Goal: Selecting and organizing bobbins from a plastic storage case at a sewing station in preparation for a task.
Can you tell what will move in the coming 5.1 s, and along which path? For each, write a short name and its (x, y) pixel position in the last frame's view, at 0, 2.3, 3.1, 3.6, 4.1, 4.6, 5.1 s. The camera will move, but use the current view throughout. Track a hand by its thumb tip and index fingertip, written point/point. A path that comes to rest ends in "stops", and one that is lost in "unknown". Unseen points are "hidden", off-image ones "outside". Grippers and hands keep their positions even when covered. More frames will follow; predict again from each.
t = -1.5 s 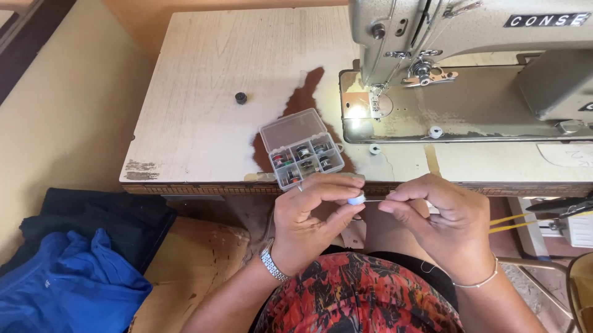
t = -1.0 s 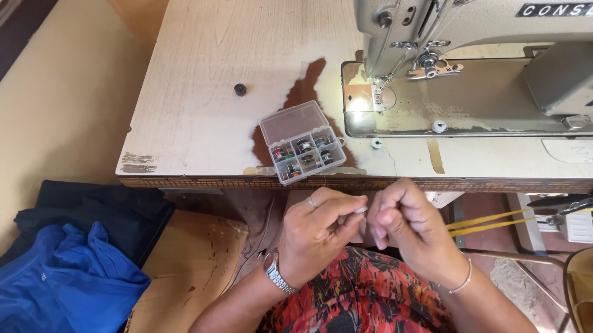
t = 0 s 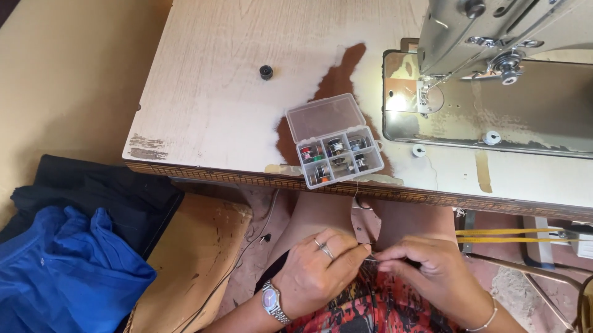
bobbin with pale blue thread: (369, 256) (406, 267) (368, 152) (378, 164) stops
silver bobbin with light thread: (492, 138) (492, 138) (492, 138) (493, 140) (494, 142) (486, 140) (468, 152)
left hand: (363, 253)/(366, 245) (369, 275)/(375, 260) (361, 259)/(360, 254) (341, 251)/(340, 246) (346, 249)/(345, 246) (341, 248)/(340, 243) (335, 175)/(328, 171)
right hand: (381, 269)/(377, 263) (445, 272)/(420, 250) (373, 160)/(366, 144) (448, 143)/(445, 122) (493, 147)/(502, 121) (482, 146)/(494, 134) (462, 156)/(471, 145)

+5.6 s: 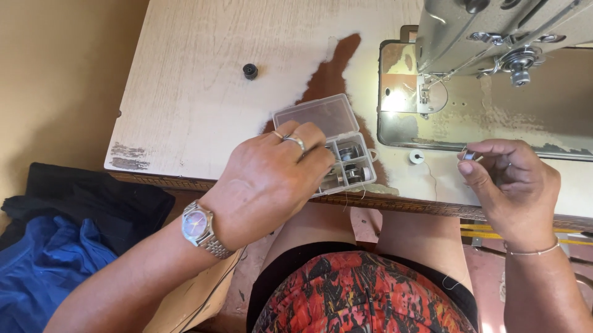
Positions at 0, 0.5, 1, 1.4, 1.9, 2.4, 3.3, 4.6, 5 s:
silver bobbin with light thread: (469, 156) (469, 157) (468, 157) (470, 150) (478, 143) (466, 140) (456, 142) stops
silver bobbin with black thread: (416, 156) (416, 156) (416, 156) (416, 156) (423, 138) (433, 114) hidden (328, 179) hidden
left hand: (311, 154)/(312, 169) (324, 148)/(331, 151) (316, 124)/(307, 137) (321, 156)/(342, 157) (418, 142)/(407, 144) (426, 120)/(459, 98) (307, 169)/(310, 172) (327, 188)/(328, 171) (328, 158)/(326, 166)
right hand: (463, 162)/(474, 151) (462, 163)/(473, 151) (463, 163)/(474, 150) (463, 156)/(472, 146) (471, 148)/(481, 138) (463, 144)/(469, 131) (457, 147)/(458, 134) (457, 147)/(458, 133) (498, 88)/(521, 76)

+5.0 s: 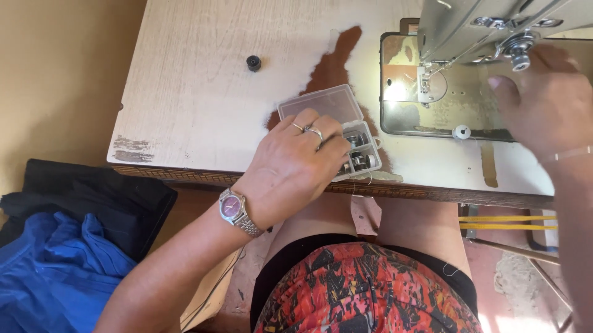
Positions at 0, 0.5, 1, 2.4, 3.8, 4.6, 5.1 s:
silver bobbin with black thread: hidden hidden hidden hidden (330, 117) (295, 125) (299, 108)
metal thread snips: hidden hidden hidden hidden (397, 130) (371, 129) (370, 130)
left hand: (339, 145)/(337, 153) (296, 157)/(293, 152) (317, 179)/(312, 178) (326, 180)/(334, 176) (328, 125)/(328, 116) (295, 134)/(294, 123) (296, 117)/(296, 104)
right hand: (497, 78)/(519, 67) (503, 57)/(531, 76) (546, 79)/(551, 76) (398, 146)/(383, 150) (400, 138)/(399, 125) (376, 136)/(370, 111) (322, 129)/(334, 120)

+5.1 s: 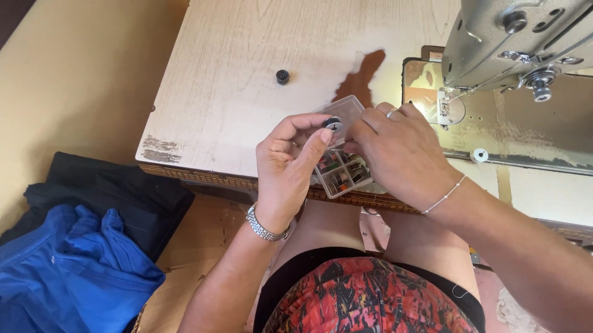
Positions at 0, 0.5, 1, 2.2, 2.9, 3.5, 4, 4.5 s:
clear plastic bobbin case: (342, 153) (342, 153) (342, 153) (348, 143) (340, 144) (338, 139) stops
silver bobbin with black thread: (332, 125) (356, 136) (463, 191) hidden (546, 148) stops
metal thread snips: (395, 150) (395, 151) (495, 189) (513, 159) (400, 139) hidden hidden hidden
left hand: (329, 133)/(328, 120) (347, 146)/(349, 129) (442, 226)/(445, 223) (379, 191)/(352, 158) (340, 198)/(320, 176) (334, 188)/(324, 181) (339, 182)/(336, 176) (337, 184)/(336, 179)
right hand: (346, 145)/(357, 137) (359, 158)/(367, 124) (458, 193)/(458, 181) (495, 169)/(509, 138) (411, 143)/(403, 128) (376, 163)/(362, 149) (365, 171)/(355, 152) (364, 171)/(353, 156)

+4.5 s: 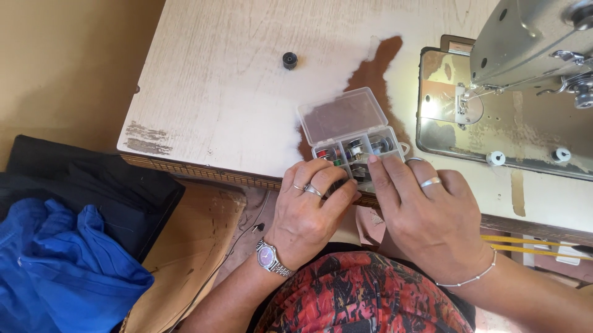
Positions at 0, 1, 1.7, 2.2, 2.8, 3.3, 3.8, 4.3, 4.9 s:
dark metal bobbin: hidden (344, 159) (371, 156) (514, 145) (531, 136) stops
metal thread snips: hidden (373, 163) (422, 173) (571, 173) (552, 154) (577, 153) (535, 192) (508, 185) (491, 177)
left hand: (353, 188)/(353, 182) (350, 163)/(351, 153) (355, 159)/(356, 158) (336, 170)/(337, 172) (492, 179)/(506, 154) (495, 168)/(498, 165) (468, 168)/(494, 169) (474, 211)/(481, 210) (356, 153)/(357, 150)
right hand: (385, 176)/(373, 157) (383, 167)/(384, 146) (387, 164)/(384, 151) (510, 150)/(520, 138) (530, 144)/(541, 128) (547, 158)/(551, 137) (516, 193)/(524, 178) (486, 189)/(508, 176) (477, 182)/(493, 161)

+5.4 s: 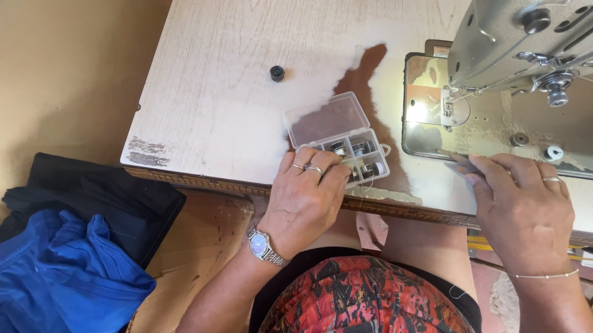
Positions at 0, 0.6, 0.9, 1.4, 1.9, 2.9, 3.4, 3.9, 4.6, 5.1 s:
bobbin with pale blue thread: (381, 168) hidden hidden hidden hidden hidden (413, 179) (414, 176) (430, 183) (387, 227)
metal thread snips: (462, 164) (495, 186) stops
gray metal bobbin: hidden hidden hidden hidden hidden hidden hidden hidden (263, 138) (266, 126)
left hand: (345, 172)/(345, 169) (355, 196)/(344, 169) (355, 195)/(343, 166) (349, 191)/(340, 169) (348, 189)/(340, 177) (350, 189)/(344, 178) (339, 166)/(349, 172) (358, 165)/(363, 175) (254, 138)/(251, 141) (268, 133)/(259, 127)
right hand: (477, 170)/(476, 157) (386, 172)/(378, 161) (386, 169)/(382, 155) (379, 165)/(395, 165) (378, 165)/(398, 167) (387, 168)/(400, 177) (422, 179)/(428, 190) (415, 180)/(418, 170) (428, 191)/(430, 179) (389, 232)/(385, 219)

